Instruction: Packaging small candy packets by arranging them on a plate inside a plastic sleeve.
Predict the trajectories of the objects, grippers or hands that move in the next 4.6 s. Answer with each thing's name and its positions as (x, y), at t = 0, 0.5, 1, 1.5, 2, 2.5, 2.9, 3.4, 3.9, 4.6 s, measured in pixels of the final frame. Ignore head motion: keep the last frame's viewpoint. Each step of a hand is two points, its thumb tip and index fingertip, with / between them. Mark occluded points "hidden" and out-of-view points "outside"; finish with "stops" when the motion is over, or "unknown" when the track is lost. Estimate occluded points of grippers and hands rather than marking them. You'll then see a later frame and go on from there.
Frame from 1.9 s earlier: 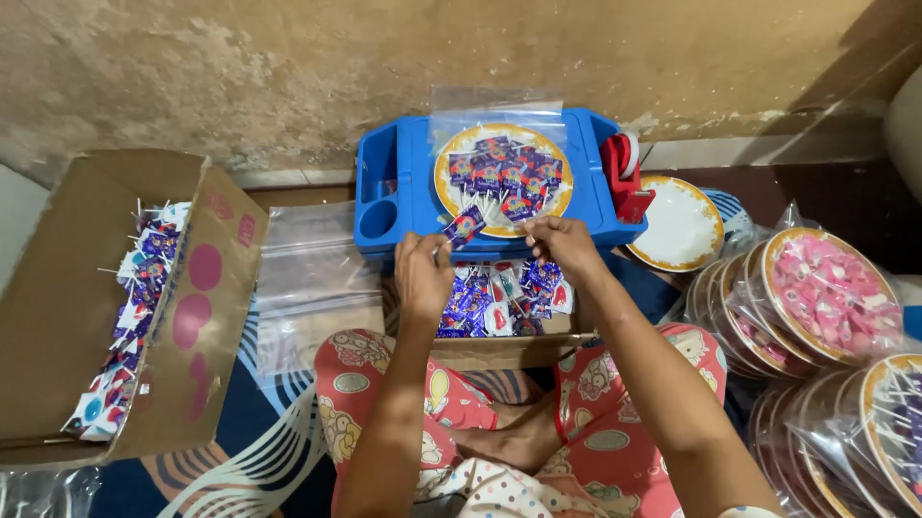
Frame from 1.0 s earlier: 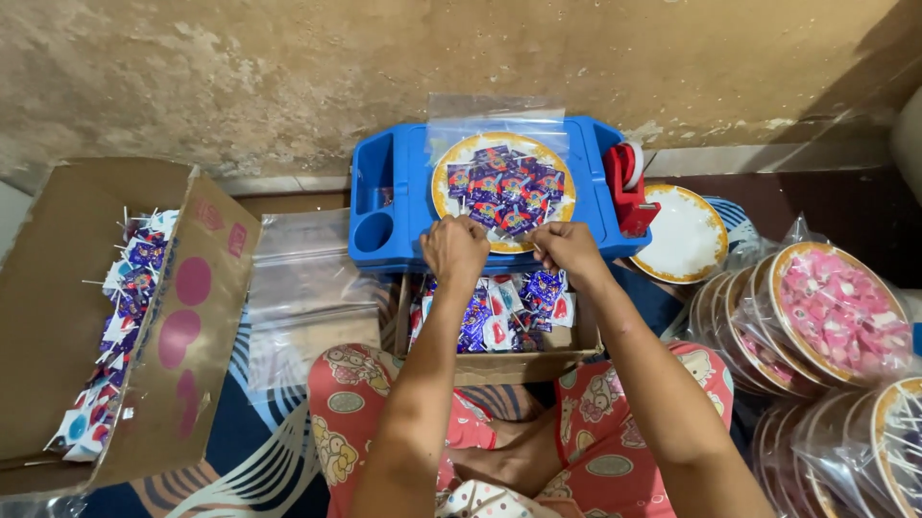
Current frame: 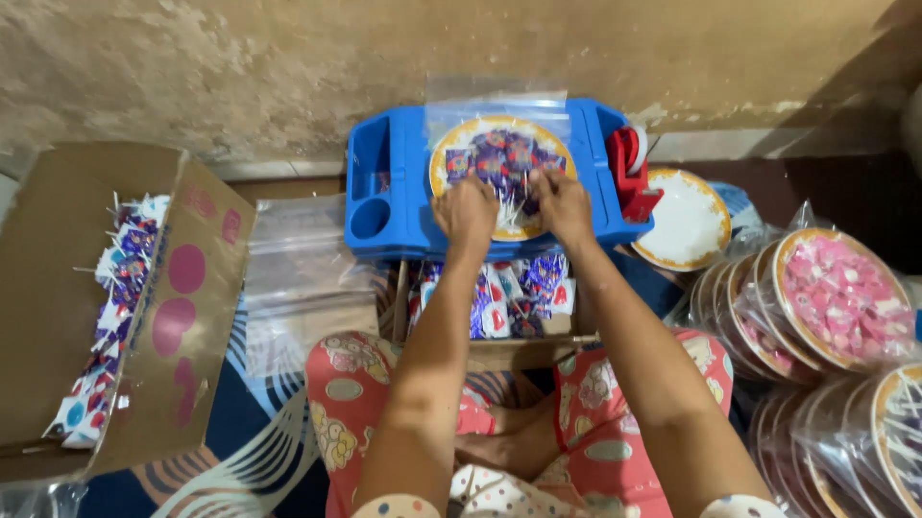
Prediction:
purple lollipop packet: hidden hidden hidden hidden hidden (451, 202) (477, 187) (492, 188) (490, 183) hidden
purple lollipop packet: hidden hidden hidden hidden hidden (515, 203) (524, 184) (530, 166) (526, 170) hidden
left hand: (486, 189)/(485, 200) (431, 279)/(433, 274) (439, 304)/(427, 295) (438, 317)/(432, 298) (433, 307)/(430, 299) (447, 227)/(440, 221) (456, 218)/(461, 206) (482, 220)/(480, 217) (474, 193)/(472, 195) (438, 292)/(436, 286)
right hand: (531, 170)/(534, 178) (522, 299)/(521, 300) (520, 314)/(522, 313) (534, 298)/(538, 296) (522, 306)/(523, 305) (533, 234)/(538, 232) (537, 207)/(539, 207) (545, 187)/(549, 188) (540, 186)/(546, 189) (549, 284)/(546, 277)

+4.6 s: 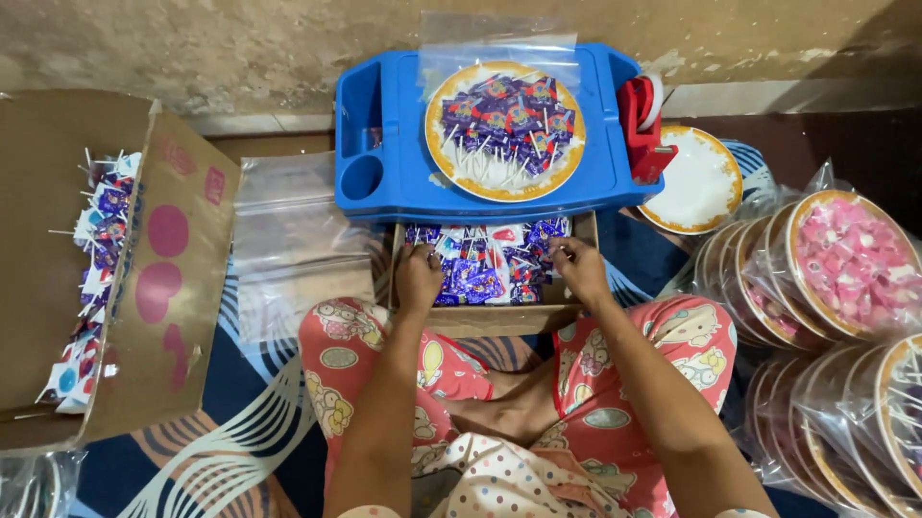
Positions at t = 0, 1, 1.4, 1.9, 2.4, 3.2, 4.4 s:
purple lollipop packet: hidden hidden hidden hidden (467, 170) (487, 141) hidden
purple lollipop packet: hidden hidden hidden hidden (530, 168) (527, 128) hidden
left hand: (435, 258)/(432, 251) (430, 265)/(430, 266) (436, 264)/(433, 270) (438, 286)/(429, 278) (454, 204)/(453, 201) (480, 170)/(477, 174) (445, 287)/(442, 269)
right hand: (551, 250)/(548, 243) (551, 259)/(555, 255) (538, 278)/(541, 273) (538, 277)/(537, 271) (547, 209)/(548, 204) (532, 155)/(535, 155) (504, 255)/(491, 245)

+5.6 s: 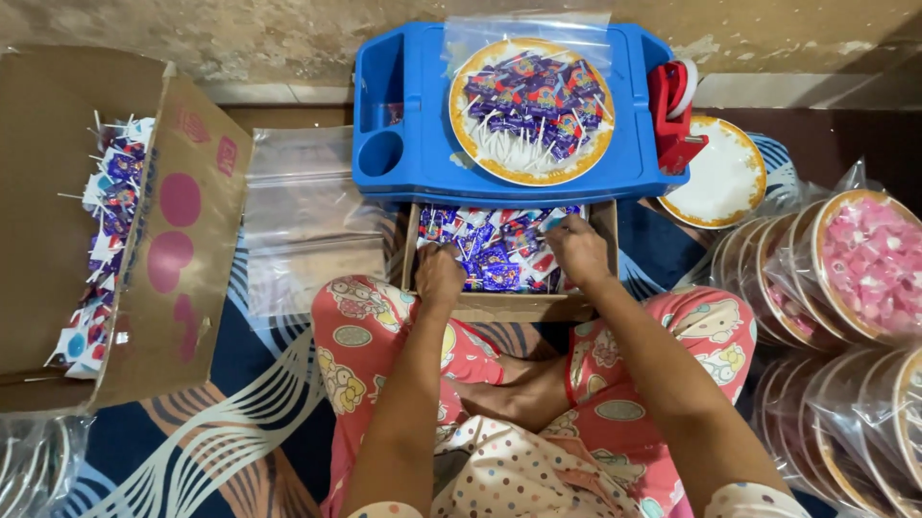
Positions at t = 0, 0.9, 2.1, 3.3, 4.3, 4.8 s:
left hand: (457, 268)/(460, 261) (491, 249)/(491, 246) (500, 248)/(496, 233) (501, 154)/(497, 153) (463, 246)/(466, 244) (494, 244)/(497, 243)
right hand: (548, 240)/(548, 237) (569, 266)/(566, 256) (568, 257)/(571, 258) (572, 132)/(567, 137) (536, 239)/(541, 239) (552, 244)/(558, 243)

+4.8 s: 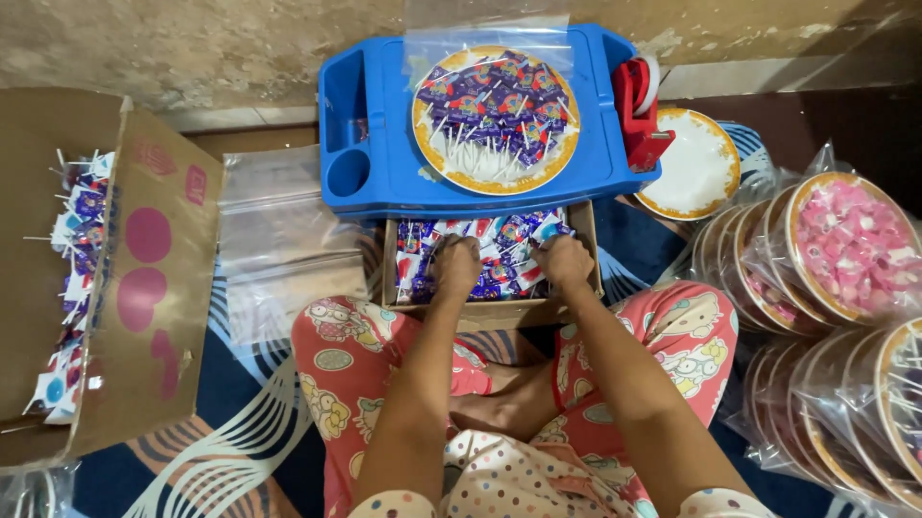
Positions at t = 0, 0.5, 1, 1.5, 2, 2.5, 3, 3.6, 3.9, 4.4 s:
purple lollipop packet: hidden hidden hidden hidden hidden hidden hidden (478, 183) (486, 145) (498, 138)
purple lollipop packet: hidden hidden hidden hidden hidden hidden hidden (531, 175) (541, 138) (547, 106)
left hand: (476, 255)/(479, 253) (496, 259)/(488, 243) (490, 251)/(490, 250) (501, 262)/(494, 258) (469, 253)/(473, 246) (461, 267)/(457, 262) (461, 280)/(463, 272) (453, 218)/(456, 217) (473, 180)/(470, 175) (484, 175)/(482, 169)
right hand: (533, 251)/(539, 250) (539, 247)/(541, 243) (558, 234)/(556, 238) (547, 230)/(548, 232) (539, 237)/(540, 236) (530, 244)/(530, 244) (527, 254)/(527, 249) (542, 216)/(541, 212) (557, 172)/(553, 169) (558, 138)/(555, 138)

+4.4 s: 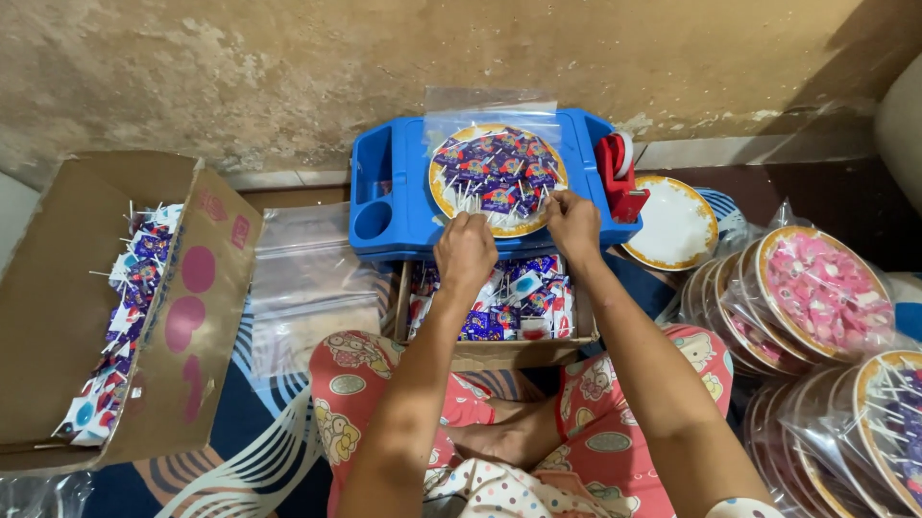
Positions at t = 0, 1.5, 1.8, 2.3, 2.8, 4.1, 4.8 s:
purple lollipop packet: hidden hidden hidden hidden (549, 290) (539, 295) (522, 282)
left hand: (485, 230)/(484, 225) (456, 265)/(449, 253) (478, 301)/(481, 295) (479, 313)/(479, 297) (475, 314)/(478, 302) (431, 289)/(428, 284) (445, 302)/(440, 300)
right hand: (549, 201)/(547, 201) (551, 277)/(550, 282) (526, 300)/(523, 293) (525, 299)/(524, 297) (564, 291)/(564, 286) (546, 297)/(547, 296) (536, 293)/(541, 292)

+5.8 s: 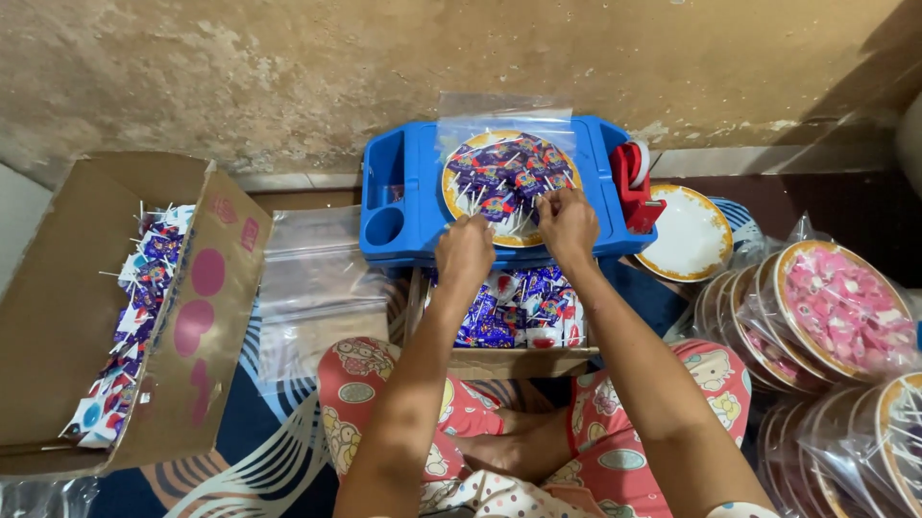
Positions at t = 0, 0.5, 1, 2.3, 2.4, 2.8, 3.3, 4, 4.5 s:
purple lollipop packet: (497, 207) (506, 190) hidden hidden hidden hidden hidden hidden hidden
left hand: (492, 233)/(487, 234) (498, 204)/(490, 206) (467, 195)/(463, 174) (477, 342)/(451, 306) (482, 347)/(453, 305) (460, 311)/(437, 284) (455, 315)/(457, 307) (489, 334)/(501, 329) (485, 332)/(492, 326)
right hand: (541, 202)/(546, 204) (528, 201)/(534, 203) (561, 195)/(564, 185) (543, 338)/(550, 294) (535, 347)/(547, 293) (565, 286)/(571, 273) (525, 307)/(527, 298) (554, 307)/(551, 279) (554, 312)/(544, 298)

